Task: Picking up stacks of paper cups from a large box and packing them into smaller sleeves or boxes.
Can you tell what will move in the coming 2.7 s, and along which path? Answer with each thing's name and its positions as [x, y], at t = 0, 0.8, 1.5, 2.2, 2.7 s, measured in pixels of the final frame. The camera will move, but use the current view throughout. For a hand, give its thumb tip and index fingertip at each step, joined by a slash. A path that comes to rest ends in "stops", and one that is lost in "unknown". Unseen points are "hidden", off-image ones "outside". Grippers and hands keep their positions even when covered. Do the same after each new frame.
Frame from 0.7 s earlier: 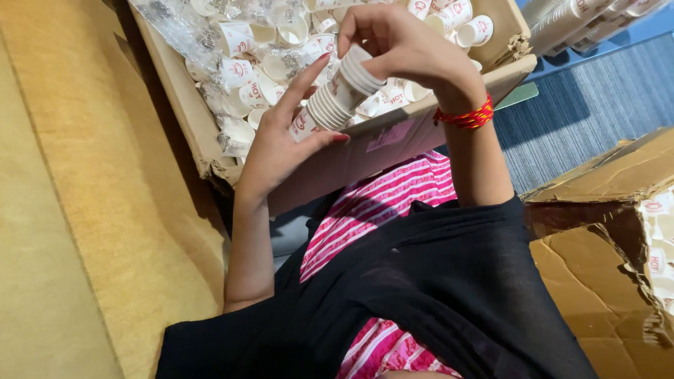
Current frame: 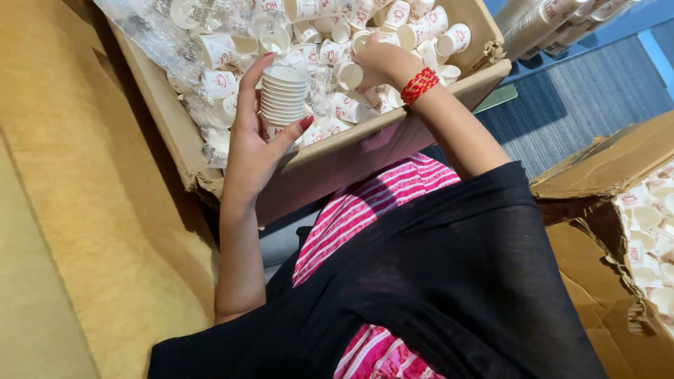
small bunch of white paper cups: [355, 75] [342, 73] [302, 40] hidden hidden
left hand: [303, 126]/[267, 61] [315, 132]/[282, 65] [304, 126]/[252, 60] [307, 124]/[272, 53] [303, 121]/[264, 50]
right hand: [357, 99]/[356, 69] [354, 81]/[356, 52] [305, 72]/[302, 19] [323, 52]/[305, 50] [386, 52]/[395, 7]

